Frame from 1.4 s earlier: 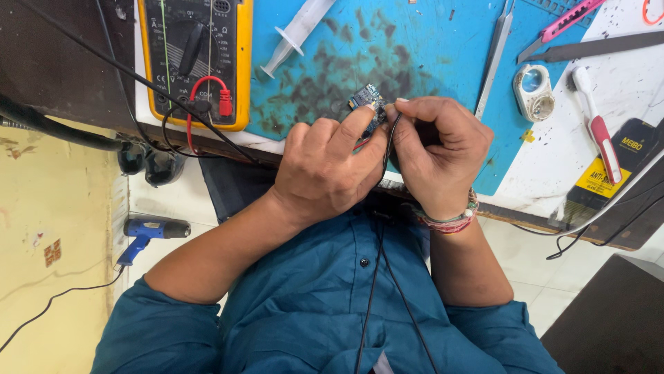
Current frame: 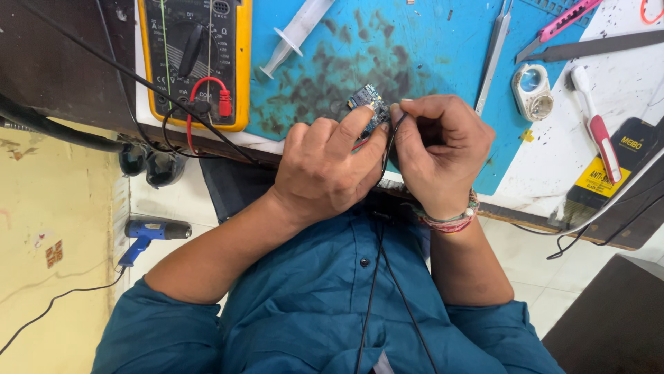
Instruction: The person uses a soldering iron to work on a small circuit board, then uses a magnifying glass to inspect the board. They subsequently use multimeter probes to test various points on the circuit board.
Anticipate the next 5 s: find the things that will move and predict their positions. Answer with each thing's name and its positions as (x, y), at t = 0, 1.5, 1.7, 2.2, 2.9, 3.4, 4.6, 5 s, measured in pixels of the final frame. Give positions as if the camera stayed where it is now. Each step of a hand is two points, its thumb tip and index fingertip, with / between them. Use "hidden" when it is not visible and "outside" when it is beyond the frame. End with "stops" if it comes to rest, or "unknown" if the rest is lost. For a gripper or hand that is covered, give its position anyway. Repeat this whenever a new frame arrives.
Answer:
multimeter probe with black lead: (402, 114) (415, 111) (434, 110) (438, 102) (425, 108) (412, 115) stops
right hand: (403, 108)/(407, 108) (416, 105)/(422, 104) (429, 109)/(441, 104) (428, 108)/(443, 107) (421, 110)/(429, 101) (412, 111)/(416, 106) stops

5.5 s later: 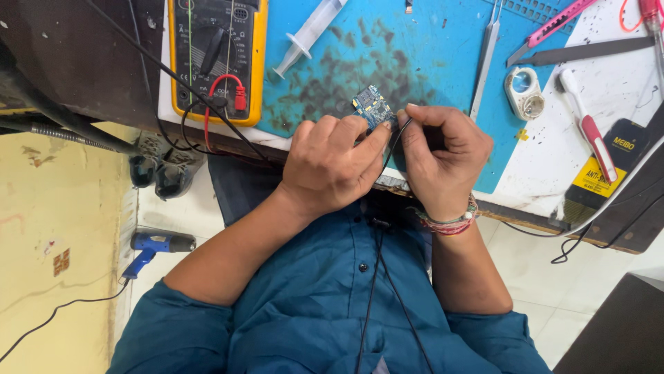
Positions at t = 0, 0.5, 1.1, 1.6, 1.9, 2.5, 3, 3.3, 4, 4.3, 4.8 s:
small circuit board: (372, 108) (374, 109) (380, 120) (370, 116) (362, 132) (381, 133) (366, 116) (366, 113) stops
multimeter probe with black lead: (408, 118) (408, 120) (425, 113) (379, 131) (373, 139) (391, 129) (406, 121) (415, 116) (413, 116) (413, 116) (432, 117)
left hand: (381, 148)/(387, 126) (379, 149)/(387, 127) (362, 144)/(380, 115) (319, 106)/(330, 81) (314, 105)/(328, 80) (336, 110)/(340, 90) (348, 137)/(354, 119) (351, 144)/(358, 126) (335, 151)/(357, 125) (344, 157)/(361, 125) (367, 160)/(360, 124)
right hand: (406, 114)/(413, 109) (408, 117)/(414, 110) (422, 123)/(427, 115) (369, 138)/(390, 106) (367, 143)/(375, 122) (372, 155)/(409, 135) (401, 131)/(419, 111) (410, 127)/(420, 119) (408, 128)/(417, 119) (406, 129)/(416, 120) (426, 131)/(433, 108)

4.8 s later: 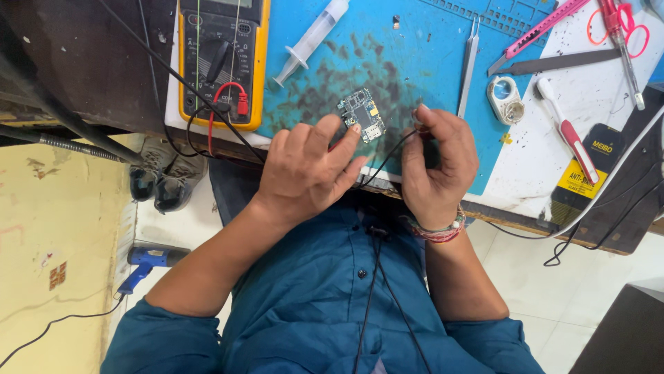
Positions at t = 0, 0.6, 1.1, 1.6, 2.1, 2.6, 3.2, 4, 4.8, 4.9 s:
multimeter probe with black lead: (420, 121) (412, 121) (409, 125) (402, 129) (406, 126) (394, 121) stops
left hand: (362, 162)/(355, 129) (358, 196)/(354, 128) (340, 182)/(353, 125) (333, 163)/(352, 128) (332, 160)/(351, 125) stops
right hand: (416, 134)/(420, 112) (413, 126)/(416, 114) (409, 124)/(414, 119) (405, 128)/(411, 123) (404, 126)/(413, 116) (392, 120)/(398, 113) stops

